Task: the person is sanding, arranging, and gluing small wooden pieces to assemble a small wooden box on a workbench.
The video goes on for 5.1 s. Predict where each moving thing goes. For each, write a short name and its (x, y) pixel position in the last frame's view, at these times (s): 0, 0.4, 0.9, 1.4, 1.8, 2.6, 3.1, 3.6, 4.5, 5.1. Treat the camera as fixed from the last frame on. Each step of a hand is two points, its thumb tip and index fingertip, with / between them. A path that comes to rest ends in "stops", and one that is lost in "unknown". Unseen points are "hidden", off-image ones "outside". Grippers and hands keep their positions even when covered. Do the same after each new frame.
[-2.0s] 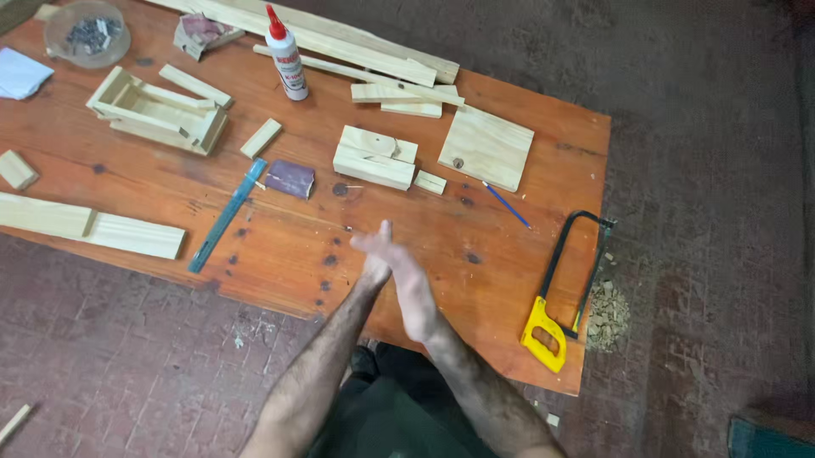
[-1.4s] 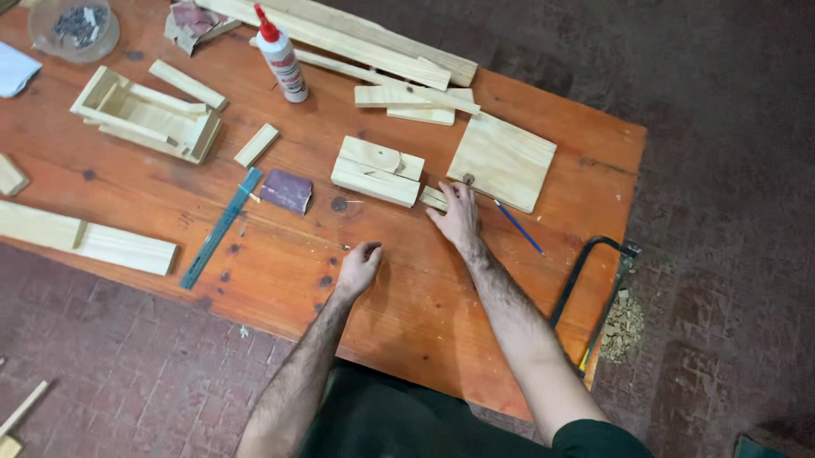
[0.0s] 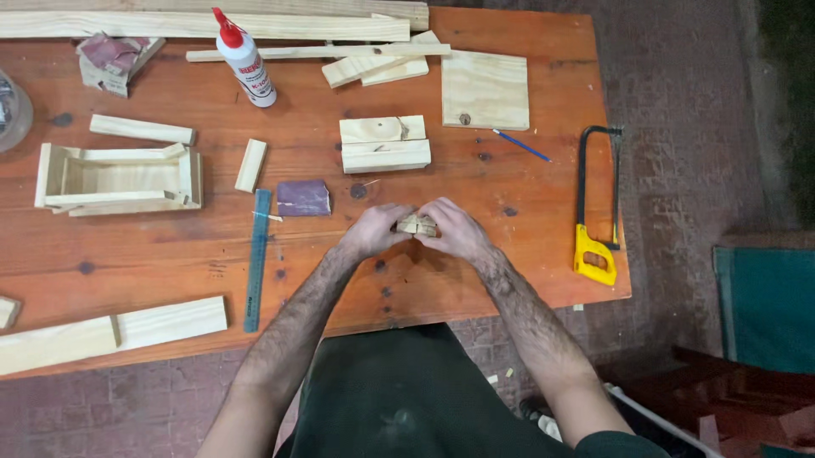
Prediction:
small wooden block: (416, 225) (421, 228) (421, 226) (419, 225) (427, 227) (491, 154) (485, 143) (484, 142) (474, 147) (474, 147)
left hand: (414, 239)/(415, 212) (413, 239)/(416, 222) (412, 240)/(416, 218) (412, 237)/(416, 218) (421, 239)/(423, 218) (488, 167)/(485, 146) (479, 151)/(480, 135) (480, 151)/(481, 131) (432, 229)/(433, 226) (344, 264)/(346, 259)
right hand: (420, 235)/(419, 217) (422, 239)/(420, 214) (423, 236)/(421, 215) (422, 234)/(421, 216) (430, 236)/(427, 216) (490, 165)/(491, 139) (484, 153)/(483, 131) (484, 156)/(491, 125) (452, 225)/(452, 216) (347, 264)/(344, 257)

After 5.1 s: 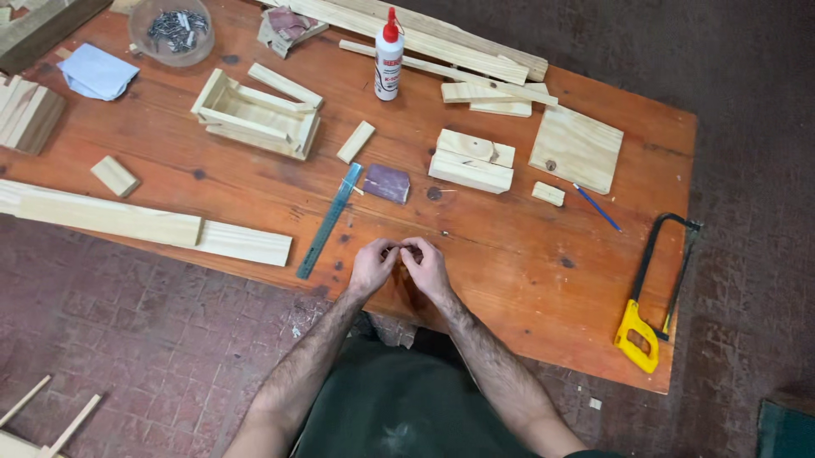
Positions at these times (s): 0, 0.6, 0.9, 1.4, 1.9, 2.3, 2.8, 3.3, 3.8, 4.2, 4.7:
blue ruler: (329, 220) (329, 220) (329, 220) (329, 220) (329, 220) (329, 220) (329, 220) (333, 215) (343, 211) (343, 209) (351, 203)
small wooden stick: (354, 187) (354, 187) (354, 187) (354, 187) (354, 187) (354, 187) (354, 187) (354, 187) (354, 187) (358, 189) (371, 178)
left hand: (399, 249)/(401, 246) (397, 246)/(399, 251) (424, 248)/(419, 256) (477, 254)/(492, 216) (439, 213)/(475, 211) (405, 224)/(417, 224) (381, 247)/(376, 232) (339, 221)/(328, 211) (346, 216)/(333, 207) (343, 216)/(333, 205) (352, 204)/(344, 197)
right hand: (402, 250)/(401, 243) (411, 254)/(409, 248) (427, 255)/(423, 249) (453, 235)/(448, 224) (475, 233)/(477, 212) (503, 259)/(499, 247) (504, 270)/(505, 262) (450, 257)/(450, 249) (389, 234)/(384, 215) (362, 216)/(359, 192) (375, 209)/(377, 184)

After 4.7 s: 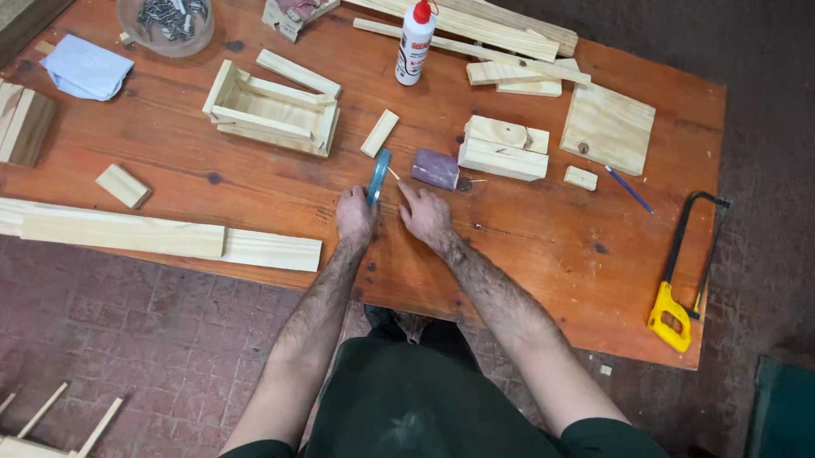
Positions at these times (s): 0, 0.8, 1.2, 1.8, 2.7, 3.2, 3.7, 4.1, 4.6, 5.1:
left hand: (374, 202)/(365, 194) (376, 203)/(371, 189) (379, 204)/(371, 192) (454, 243)/(454, 232) (494, 235)/(493, 222) (498, 246)/(494, 230) (491, 251)/(489, 232) (482, 214)/(477, 200) (471, 191)/(470, 192) (493, 226)/(489, 220)
right hand: (400, 208)/(401, 181) (393, 203)/(390, 180) (403, 226)/(402, 201) (493, 263)/(494, 251) (593, 259)/(591, 252) (592, 254)/(592, 252) (592, 256)/(593, 252) (592, 256)/(593, 252) (590, 254)/(593, 251) (546, 244)/(546, 234)

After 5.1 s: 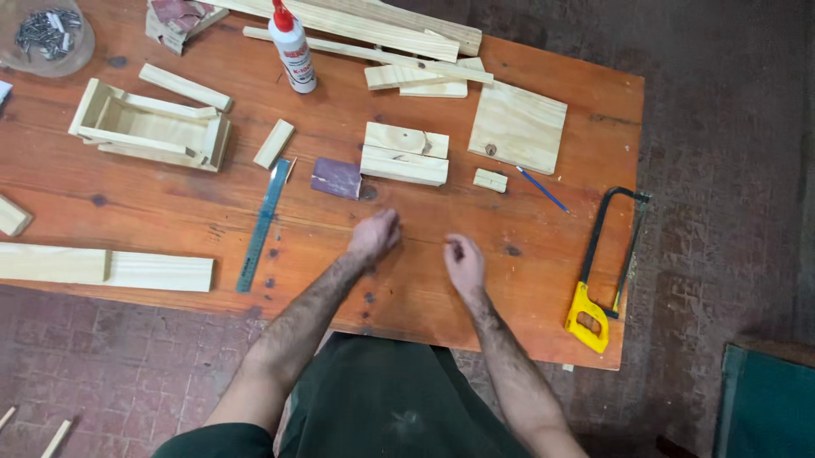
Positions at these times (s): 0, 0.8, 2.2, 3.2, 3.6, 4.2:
square plywood board: (518, 126) (518, 126) (518, 126) (509, 115) (539, 127) (465, 249)
left hand: (397, 230)/(393, 224) (291, 170)/(291, 166) (410, 205)/(413, 199) (476, 132)/(462, 121) (483, 146)/(478, 129) (420, 263)/(413, 254)
right hand: (448, 246)/(448, 236) (395, 244)/(392, 240) (474, 234)/(475, 229) (526, 144)/(533, 141) (556, 166)/(571, 156) (488, 281)/(500, 266)

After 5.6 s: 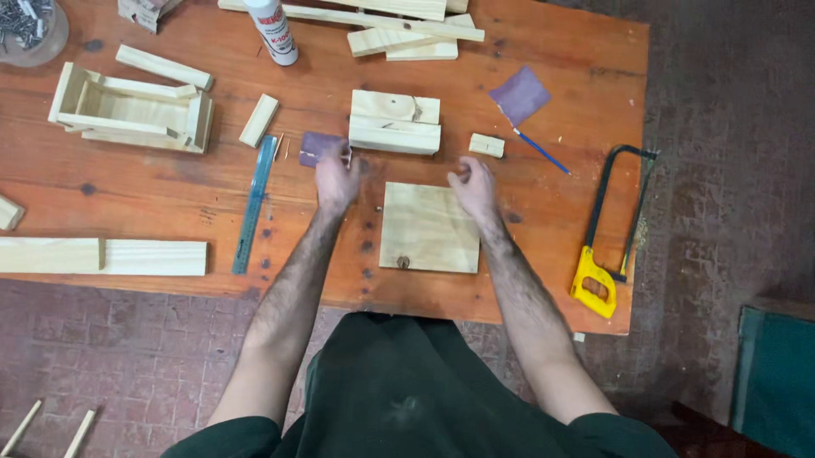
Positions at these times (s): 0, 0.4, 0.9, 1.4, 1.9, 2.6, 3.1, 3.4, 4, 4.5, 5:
short pine slat with dark mark: (395, 132) (393, 137) (432, 189) (439, 188) (442, 189) stops
short pine slat: hidden hidden (397, 140) (397, 140) (397, 140) (397, 140) (397, 140) (397, 140) (397, 140) (396, 143) (418, 160)
left hand: (360, 159)/(353, 150) (356, 144)/(348, 130) (386, 191)/(388, 176) (389, 187)/(394, 177) (389, 187)/(399, 180) (392, 193)/(397, 183) (394, 195)/(391, 189) (394, 197)/(392, 189) (353, 149)/(344, 132) (354, 144)/(355, 132) (371, 170)/(363, 150)
right hand: (449, 176)/(461, 161) (431, 151)/(438, 135) (469, 197)/(475, 174) (480, 200)/(477, 184) (479, 203)/(476, 187) (477, 203)/(475, 190) (476, 204)/(474, 193) (477, 206)/(474, 193) (455, 157)/(459, 141) (437, 153)/(440, 142) (465, 167)/(474, 149)

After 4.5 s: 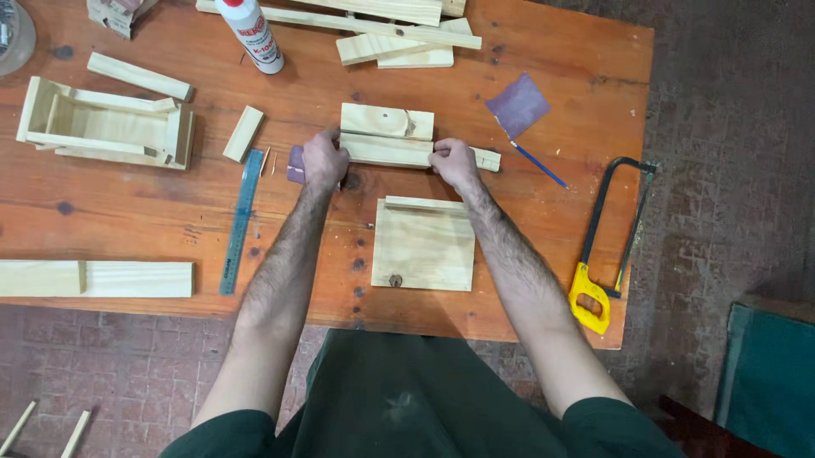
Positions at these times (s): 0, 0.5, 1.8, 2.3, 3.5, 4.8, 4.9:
short pine slat: (386, 150) (407, 175) (431, 279) (431, 279) (430, 276) (430, 299) (430, 299)
short pine slat: hidden (391, 146) (391, 146) (391, 146) (391, 146) (394, 168) (392, 168)
left hand: (342, 150)/(342, 136) (359, 182)/(350, 161) (387, 281)/(388, 268) (387, 280)/(387, 268) (386, 280)/(384, 270) (355, 164)/(348, 159) (354, 165)/(344, 155)
right hand: (428, 159)/(432, 147) (457, 178)/(466, 160) (468, 291)/(471, 278) (465, 289)/(470, 278) (465, 290)/(470, 280) (427, 168)/(437, 162) (428, 167)/(436, 161)

